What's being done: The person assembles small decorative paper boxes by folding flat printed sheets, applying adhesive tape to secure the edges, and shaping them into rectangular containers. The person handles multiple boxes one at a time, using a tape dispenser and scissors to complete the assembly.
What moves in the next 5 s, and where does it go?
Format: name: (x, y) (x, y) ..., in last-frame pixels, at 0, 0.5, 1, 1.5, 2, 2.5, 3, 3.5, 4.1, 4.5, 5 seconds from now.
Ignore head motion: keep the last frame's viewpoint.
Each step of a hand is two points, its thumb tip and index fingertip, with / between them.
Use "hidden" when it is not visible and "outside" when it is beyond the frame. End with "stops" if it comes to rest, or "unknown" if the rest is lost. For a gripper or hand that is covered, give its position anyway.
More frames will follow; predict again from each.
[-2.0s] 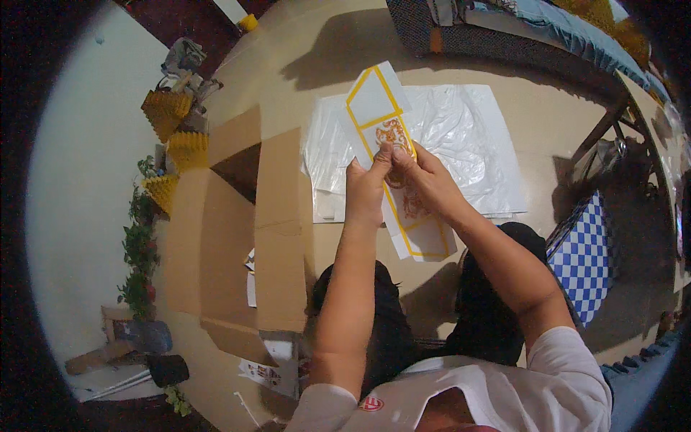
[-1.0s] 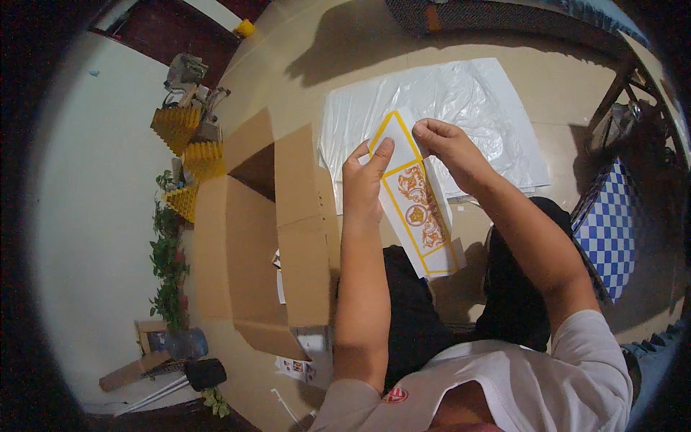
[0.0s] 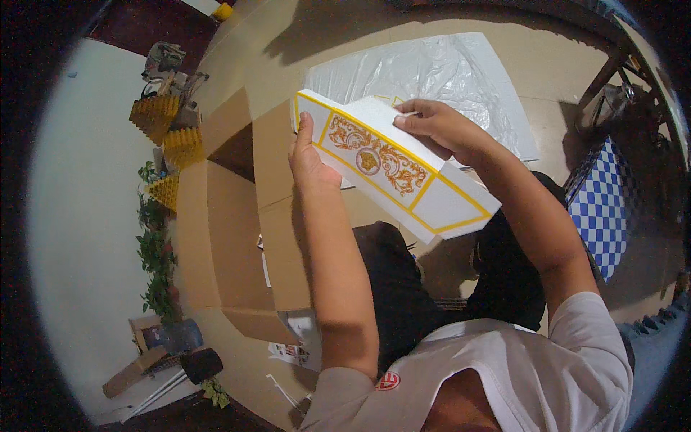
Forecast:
white paper box sheet with yellow trim and ornate print: (378, 160) (367, 77) (345, 85) (318, 86) (351, 100) (426, 136) (421, 165) (426, 163) (436, 160) (441, 136) (450, 122)
left hand: (308, 111)/(323, 106) (402, 127)/(382, 109) (379, 121)/(367, 110) (374, 118)/(355, 109) (361, 123)/(362, 114) (377, 112)/(390, 122) (363, 103)/(381, 112) (381, 100)/(373, 103) (401, 110)/(400, 109) (426, 120)/(415, 112) (431, 126)/(425, 120)
right hand: (400, 113)/(399, 111) (434, 72)/(435, 70) (408, 108)/(391, 121) (395, 130)/(395, 128) (416, 102)/(421, 98) (432, 73)/(431, 88) (417, 88)/(398, 110) (425, 78)/(410, 110) (433, 74)/(413, 104) (461, 55)/(441, 76) (481, 41)/(463, 76)

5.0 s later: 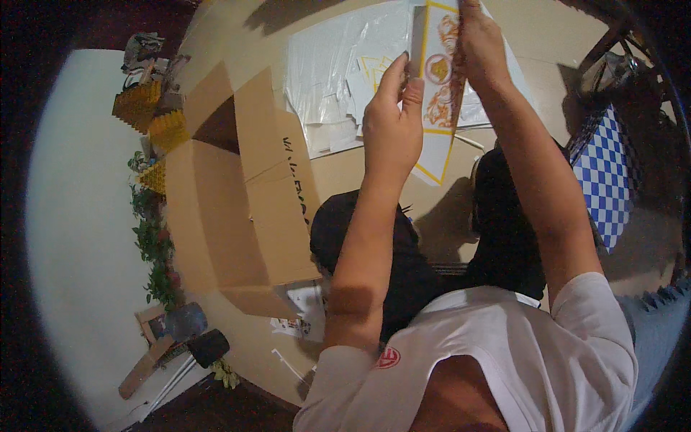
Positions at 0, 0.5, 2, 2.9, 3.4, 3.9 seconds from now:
white paper box sheet with yellow trim and ornate print: (438, 73) (434, 52) (423, 102) (444, 83) (423, 102) (433, 92)
left hand: (417, 77)/(411, 72) (392, 74)/(401, 101) (370, 68)/(396, 88) (370, 91)/(379, 94) (378, 88)/(388, 91) (391, 88)/(388, 89)
right hand: outside/(452, 26) outside/(453, 13) (396, 59)/(389, 40) (421, 23)/(436, 44) (400, 51)/(401, 58) (397, 46)/(403, 52)

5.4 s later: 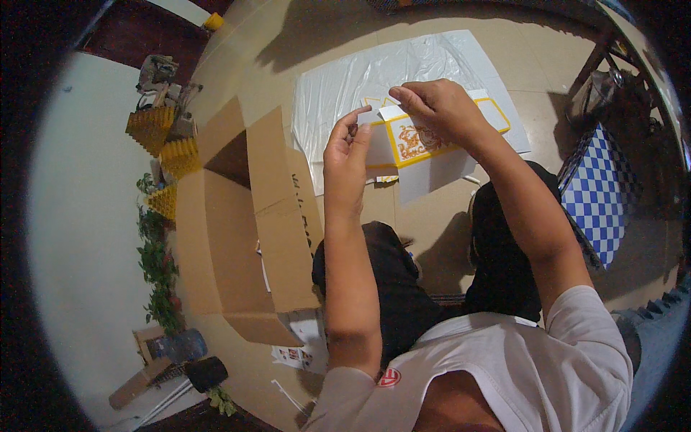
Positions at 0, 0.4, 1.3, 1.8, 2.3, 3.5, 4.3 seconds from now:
white paper box sheet with yellow trim and ornate print: (423, 145) (413, 150) (399, 110) (367, 108) (343, 106) (332, 122) (336, 119)
left hand: (366, 126)/(369, 113) (377, 134)/(382, 131) (405, 139)/(379, 119) (386, 133)/(365, 125) (388, 137)/(371, 127) (357, 126)/(348, 123) (370, 128)/(365, 125)
right hand: (397, 94)/(403, 96) (390, 119)/(407, 116) (393, 91)/(408, 62) (392, 125)/(378, 105) (398, 139)/(370, 111) (374, 132)/(368, 106) (382, 133)/(367, 106)

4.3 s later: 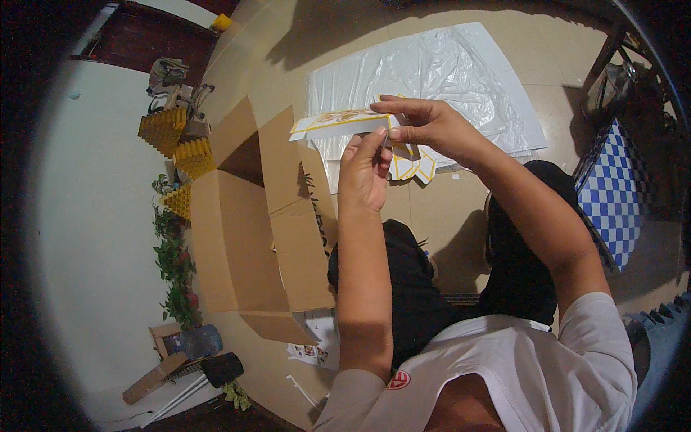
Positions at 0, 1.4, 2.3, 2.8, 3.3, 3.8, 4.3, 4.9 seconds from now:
white paper box sheet with yellow trim and ornate print: (345, 122) (407, 121) (408, 122) (396, 118) (377, 114) (360, 111) (355, 110) (355, 117)
left hand: (381, 130)/(375, 127) (416, 136)/(408, 133) (421, 137)/(415, 135) (426, 134)/(417, 133) (426, 133)/(422, 132) (429, 138)/(426, 135) (433, 139)/(429, 138) (434, 139)/(430, 130)
right hand: (393, 136)/(376, 108) (519, 195)/(521, 192) (520, 198)/(517, 201) (512, 211)/(514, 214) (469, 134)/(459, 89) (443, 133)/(436, 90) (442, 130)/(437, 101) (443, 131)/(437, 102)

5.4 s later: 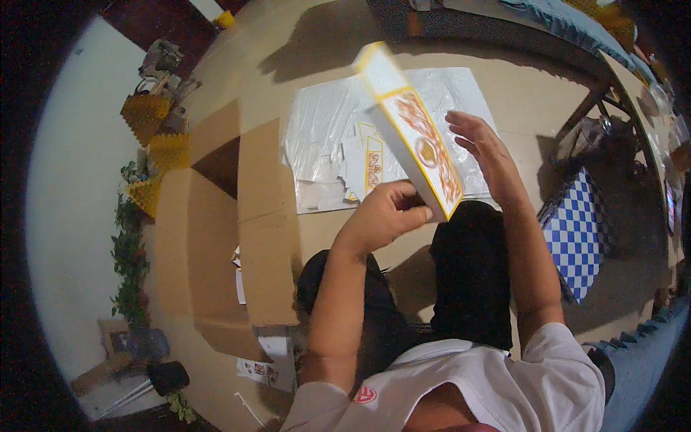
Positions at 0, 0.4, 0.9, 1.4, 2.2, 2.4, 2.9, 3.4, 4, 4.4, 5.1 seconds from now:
white paper box sheet with yellow trim and ornate print: (419, 146) (438, 177) (437, 171) (423, 160) (421, 161) (419, 166) (421, 170) (413, 171) (425, 189) (428, 192) (431, 190)
left hand: (430, 212)/(437, 201) (413, 240)/(415, 231) (435, 181)/(433, 168) (418, 173)/(413, 167) (422, 176)/(423, 174) (423, 173)/(424, 169) (425, 174)/(424, 167) (417, 171)/(417, 164) (420, 180)/(416, 171) (425, 185)/(419, 176) (428, 182)/(422, 176)
right hand: (473, 133)/(454, 115) (443, 121)/(448, 97) (434, 134)/(463, 105) (424, 146)/(411, 117) (447, 164)/(416, 133) (432, 173)/(412, 146) (431, 171)/(408, 149) (468, 143)/(453, 133) (490, 239)/(492, 232) (483, 232)/(484, 231) (483, 237)/(479, 240)

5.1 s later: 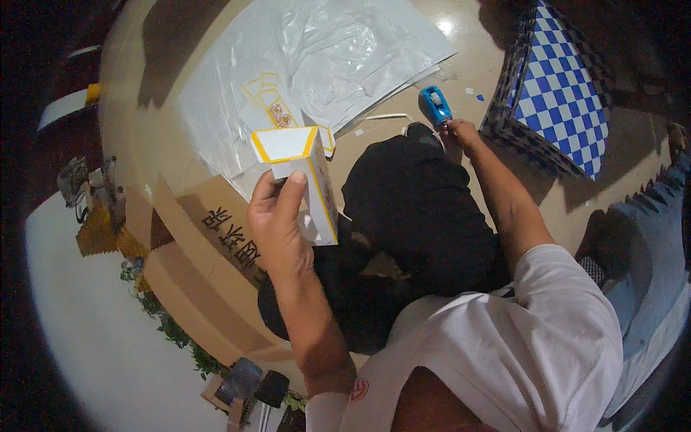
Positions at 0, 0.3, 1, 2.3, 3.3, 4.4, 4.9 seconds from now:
white paper box sheet with yellow trim and ornate print: (309, 175) (302, 161) (261, 186) (285, 219) (281, 242) (291, 221) (295, 220)
left hand: (293, 175)/(289, 160) (296, 167)/(294, 152) (273, 203)/(274, 189) (307, 238)/(294, 220) (230, 240)/(235, 203) (259, 205)/(257, 179) (254, 208)/(246, 175)
right hand: (446, 122)/(443, 127) (449, 138)/(455, 138) (290, 191)/(202, 167) (313, 229)/(226, 157) (247, 202)/(256, 173) (246, 198)/(248, 183) (246, 203)/(243, 194)

